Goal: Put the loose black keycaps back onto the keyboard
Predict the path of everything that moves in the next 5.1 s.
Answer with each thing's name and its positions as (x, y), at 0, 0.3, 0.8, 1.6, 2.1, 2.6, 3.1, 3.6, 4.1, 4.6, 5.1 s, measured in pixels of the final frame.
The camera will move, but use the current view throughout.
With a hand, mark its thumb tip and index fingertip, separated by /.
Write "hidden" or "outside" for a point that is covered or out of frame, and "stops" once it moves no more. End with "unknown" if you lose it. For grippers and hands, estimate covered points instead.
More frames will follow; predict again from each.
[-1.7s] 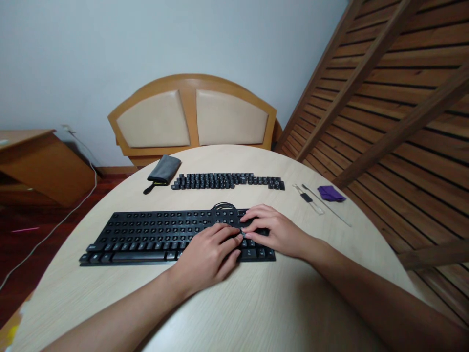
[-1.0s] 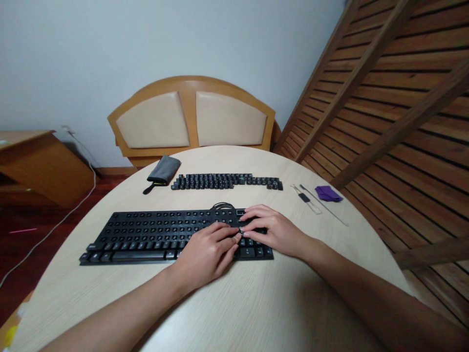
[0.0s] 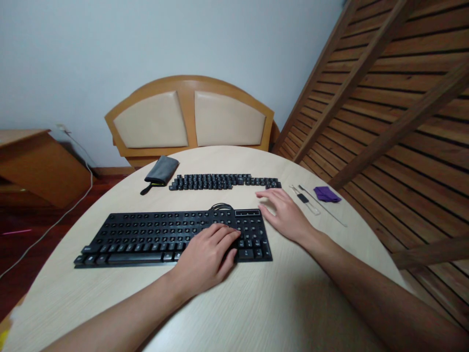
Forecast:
small black keycap: (267, 186) (269, 187) (268, 189) (266, 199) (251, 226) (248, 234) (247, 234) stops
left hand: (234, 250)/(242, 237) (235, 249)/(242, 237) (235, 250)/(243, 237) (235, 250)/(242, 238) (234, 250)/(242, 238) (235, 249)/(242, 238) (235, 250)/(243, 237) (241, 263)/(247, 236) stops
right hand: (261, 206)/(255, 196) (266, 204)/(269, 181) (266, 203)/(266, 187) (268, 201)/(261, 197) (254, 231)/(247, 226) (253, 237)/(244, 233) (252, 236)/(242, 236) (250, 230)/(243, 212) (247, 233)/(239, 213) stops

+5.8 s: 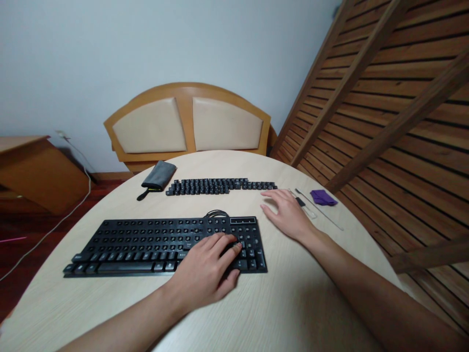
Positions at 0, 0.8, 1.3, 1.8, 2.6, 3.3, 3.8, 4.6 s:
small black keycap: (269, 192) (267, 199) (254, 223) (245, 242) stops
right hand: (262, 205)/(259, 196) (269, 202)/(263, 196) (251, 227)/(244, 220) (249, 248)/(243, 242) (249, 248)/(241, 246) (248, 247)/(244, 246) (248, 246)/(245, 246) (246, 239)/(235, 220)

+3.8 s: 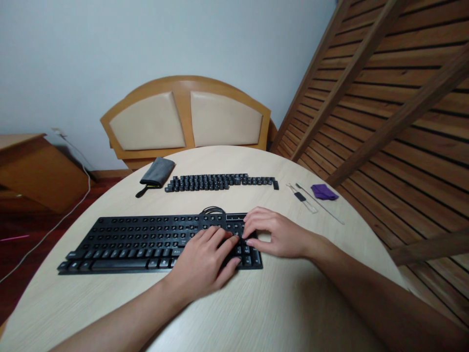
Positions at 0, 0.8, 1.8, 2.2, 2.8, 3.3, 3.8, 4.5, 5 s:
long black keycap: (276, 185) (276, 185) (276, 185) (276, 185) (276, 185) (279, 187) (279, 194) (273, 193) (255, 217)
right hand: (248, 241)/(245, 241) (247, 234)/(236, 215) (246, 235)/(235, 217) (246, 235)/(234, 218) (256, 208)/(251, 199) (273, 198)/(274, 181) (279, 198)/(275, 194) (272, 198)/(273, 194) (255, 223)/(257, 216)

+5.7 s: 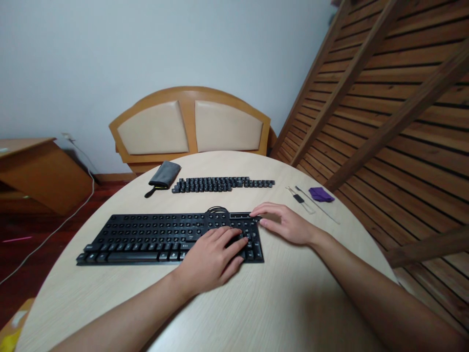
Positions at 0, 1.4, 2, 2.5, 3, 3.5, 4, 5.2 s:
long black keycap: (257, 220) (254, 235) stops
small black keycap: (272, 183) (272, 183) (272, 183) (272, 183) (272, 183) (272, 183) (274, 183) (270, 196)
left hand: (241, 258)/(248, 241) (242, 259)/(248, 242) (246, 261)/(253, 237) (249, 264)/(255, 237) (254, 264)/(255, 238) stops
right hand: (259, 221)/(251, 218) (257, 242)/(252, 234) (257, 240)/(248, 234) (253, 224)/(247, 214) (252, 227)/(245, 216) (259, 205)/(253, 204) (274, 194)/(275, 180) (270, 198)/(272, 197)

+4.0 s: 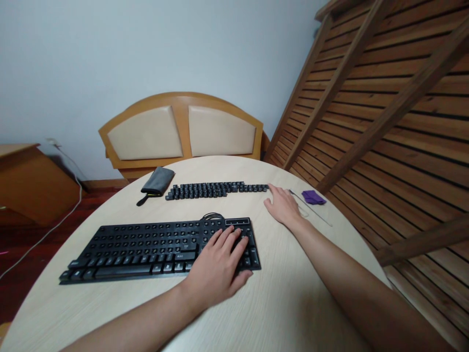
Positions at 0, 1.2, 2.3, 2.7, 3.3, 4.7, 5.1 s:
small black keycap: (267, 187) (264, 200) (249, 223) (249, 224) (248, 226) (247, 222) (248, 226)
left hand: (252, 271)/(248, 239) (250, 272)/(248, 239) (248, 271)/(248, 239) (247, 271)/(246, 242) (247, 270)/(245, 241) (252, 266)/(248, 232) (254, 264)/(249, 227)
right hand: (269, 198)/(269, 184) (264, 202)/(266, 201) (248, 226)/(247, 225) (248, 228)/(249, 226) (247, 230)/(249, 227) (248, 221)/(245, 224) (247, 222)/(242, 219)

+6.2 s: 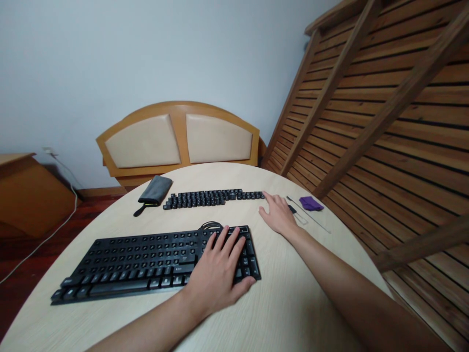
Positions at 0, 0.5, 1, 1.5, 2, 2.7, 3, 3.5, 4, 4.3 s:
small black keycap: (262, 195) (266, 210) (242, 239) stops
left hand: (254, 280)/(245, 239) (247, 276)/(241, 248) (237, 251)/(239, 240) (233, 253)/(239, 245) (238, 267)/(242, 244) (241, 270)/(242, 248) stops
right hand: (262, 207)/(263, 193) (268, 212)/(264, 209) (243, 245)/(240, 241) (243, 247)/(240, 243) (242, 237)/(235, 226) (242, 239)/(235, 227) (241, 239)/(235, 227) (242, 236)/(238, 226) (257, 208)/(259, 193) (257, 207)/(258, 196)

